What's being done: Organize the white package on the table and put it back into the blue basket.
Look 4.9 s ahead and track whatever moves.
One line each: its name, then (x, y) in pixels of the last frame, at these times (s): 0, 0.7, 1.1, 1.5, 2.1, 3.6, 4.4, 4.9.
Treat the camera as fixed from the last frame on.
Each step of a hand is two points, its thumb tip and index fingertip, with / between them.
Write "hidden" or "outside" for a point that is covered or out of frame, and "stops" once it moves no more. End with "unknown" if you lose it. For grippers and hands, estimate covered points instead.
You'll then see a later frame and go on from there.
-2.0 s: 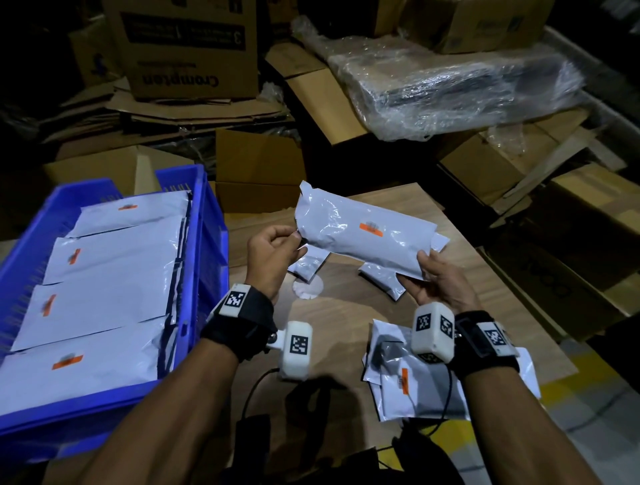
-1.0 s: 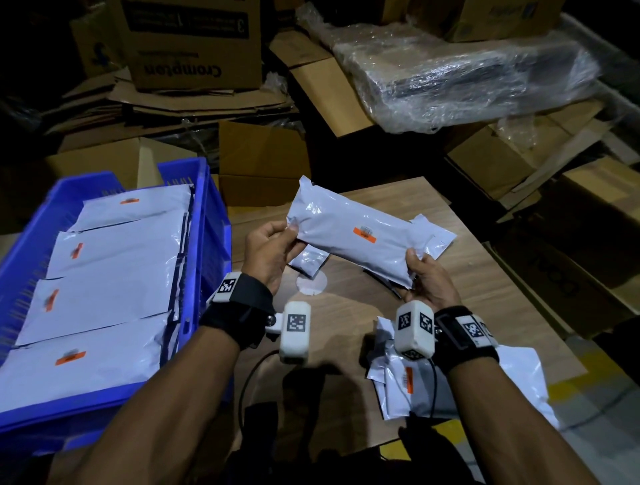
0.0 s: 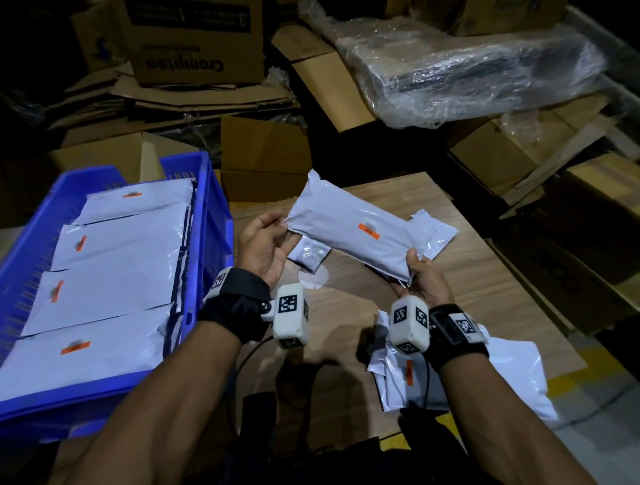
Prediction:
white package with orange label: (353, 227) (358, 230) (351, 232) (343, 237) (331, 227) (142, 267) (91, 185) (120, 188)
left hand: (287, 225)/(287, 216) (291, 214)/(295, 217) (289, 204)/(293, 212) (279, 213)/(285, 216) (277, 241)/(274, 225) (72, 230)/(70, 227) (44, 200)/(41, 199) (102, 193)/(99, 205)
right hand: (405, 239)/(400, 247) (405, 243)/(400, 242) (404, 241)/(402, 240) (399, 232)/(395, 231) (334, 231)/(335, 222) (215, 256)/(228, 237) (139, 163)/(159, 150) (147, 169)/(161, 162)

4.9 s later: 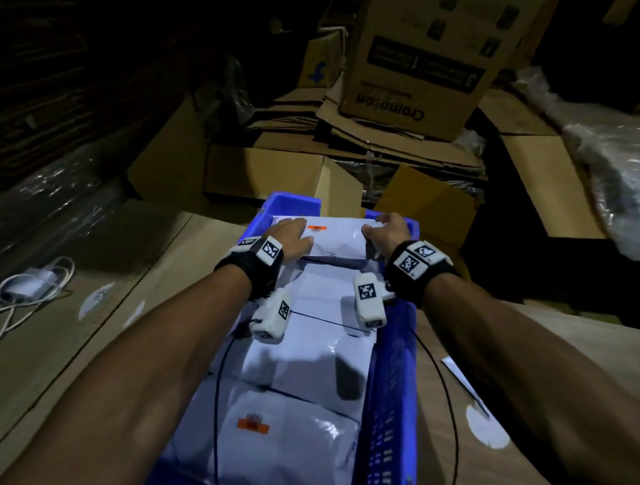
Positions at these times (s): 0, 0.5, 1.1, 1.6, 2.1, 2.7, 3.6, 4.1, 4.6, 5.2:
white package with orange label: (332, 238) (330, 238) (328, 244) (326, 241) (312, 243) (306, 245) (321, 241) stops
white package with orange label: (462, 380) (462, 380) (462, 380) (462, 380) (462, 380) (462, 380) (462, 380) (462, 380) (462, 380) (513, 357)
left hand: (314, 238)/(298, 240) (313, 238)/(316, 219) (311, 250)/(315, 230) (306, 246)/(305, 247) (293, 295)/(316, 280) (295, 304)/(316, 283) (341, 275)/(336, 268) (537, 404)/(516, 370) (500, 360)/(480, 352) (485, 368)/(473, 359)
right hand: (363, 227)/(374, 222) (352, 245)/(357, 232) (330, 260)/(338, 248) (340, 257)/(343, 249) (318, 251)/(306, 233) (315, 253)/(299, 239) (375, 251)/(374, 240) (541, 444)/(536, 418) (542, 417)/(544, 406) (516, 381)/(515, 385)

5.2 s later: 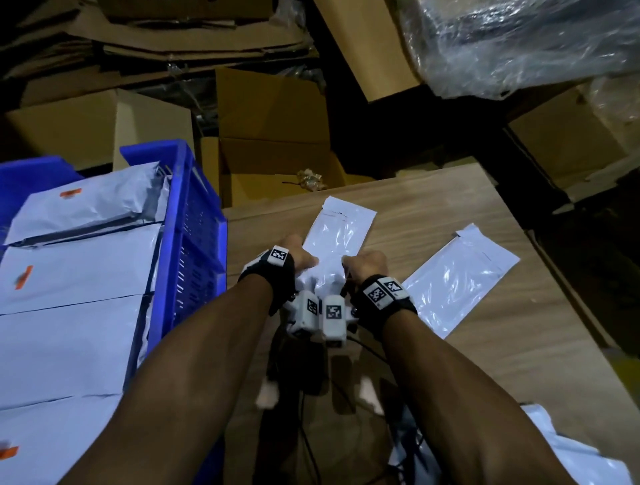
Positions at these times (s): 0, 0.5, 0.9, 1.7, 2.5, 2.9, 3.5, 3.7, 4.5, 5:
white package with orange label: (335, 243) (350, 219) (379, 247) (321, 269) (245, 334) (217, 321) (198, 306) (179, 315) (42, 396) (7, 365)
left hand: (317, 263)/(308, 258) (317, 246)/(317, 230) (318, 293)/(336, 278) (271, 280)/(270, 259) (199, 234)/(195, 223) (167, 223)/(166, 224) (120, 237)/(116, 242) (100, 242)/(100, 245) (7, 297)/(13, 301) outside
right hand: (345, 262)/(345, 267) (364, 247)/(367, 236) (373, 242)/(372, 230) (324, 295)/(331, 264) (292, 326)/(281, 302) (295, 326)/(293, 311) (305, 300)/(301, 283) (277, 331)/(285, 290) (243, 374)/(238, 351) (219, 315)/(214, 304)

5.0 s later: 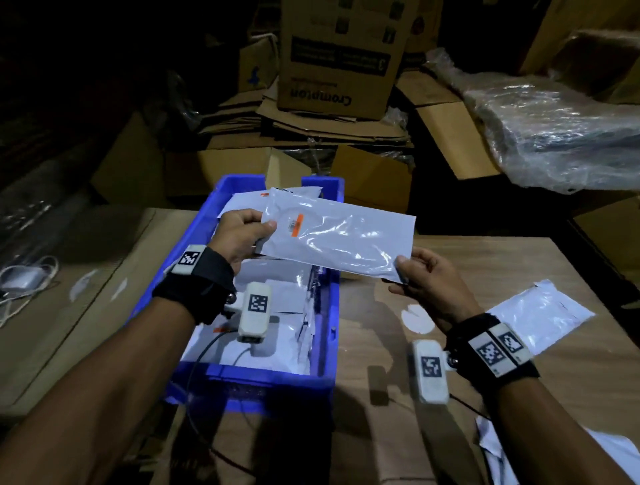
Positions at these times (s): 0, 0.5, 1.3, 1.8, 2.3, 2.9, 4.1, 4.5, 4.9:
white package with orange label: (338, 235) (278, 260) (252, 280) (251, 279) (248, 284) stops
white package with orange label: (595, 455) (595, 455) (595, 455) (595, 455) (595, 455) (595, 455) (625, 483) (611, 424) (560, 344)
left hand: (275, 224)/(273, 222) (213, 275)/(209, 249) (230, 285)/(229, 271) (232, 295)/(233, 274) (245, 262)/(242, 251) (434, 304)/(428, 287) (563, 453)/(559, 438) (570, 417)/(556, 396) (493, 309)/(492, 302)
right hand: (398, 261)/(393, 256) (322, 267)/(328, 255) (299, 273)/(309, 272) (275, 285)/(280, 267) (282, 267)/(291, 253) (447, 357)/(453, 351) outside outside (628, 359)/outside

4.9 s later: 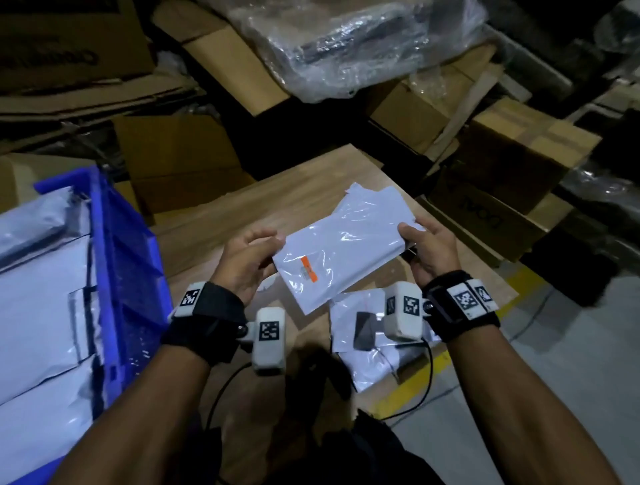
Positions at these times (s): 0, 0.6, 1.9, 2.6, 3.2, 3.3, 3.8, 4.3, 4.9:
white package with orange label: (345, 247) (274, 232) (236, 295) (241, 281) (268, 224) (269, 220) (201, 221) (27, 236) (36, 275)
left hand: (286, 244)/(282, 238) (201, 209)/(216, 217) (215, 214)/(218, 218) (192, 203)/(194, 204) (181, 251)/(184, 254) (180, 246)/(187, 244) (116, 266)/(109, 252) outside outside
right hand: (399, 230)/(410, 219) (341, 232)/(338, 221) (271, 223)/(266, 238) (255, 265)/(252, 248) (304, 215)/(311, 212) (299, 216)/(309, 211) (254, 218)/(258, 206) (29, 228)/(16, 218) (34, 276)/(40, 270)

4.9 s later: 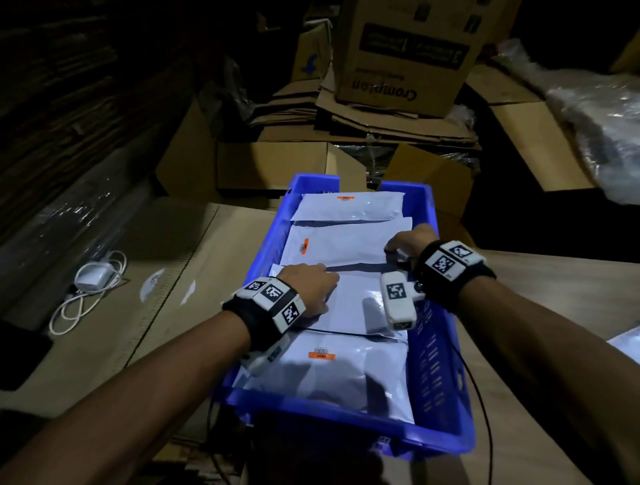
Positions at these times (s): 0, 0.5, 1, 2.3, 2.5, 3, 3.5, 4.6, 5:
white package with orange label: (345, 243) (345, 249) (340, 250) (305, 241) stops
white package with orange label: (627, 345) (627, 345) (627, 345) (627, 345) (624, 362) (611, 355) (633, 314) (632, 297) (612, 297)
left hand: (326, 306)/(327, 291) (331, 271)/(326, 263) (337, 265)/(325, 263) (600, 337)/(581, 329) (605, 358)/(581, 338) (612, 370)/(608, 365) (631, 327)/(638, 333) (603, 318)/(596, 310) (580, 309)/(569, 295)
right hand: (388, 255)/(392, 253) (388, 254)/(402, 235) (376, 277)/(377, 253) outside (637, 377)/outside (635, 384)/(639, 384) outside outside outside

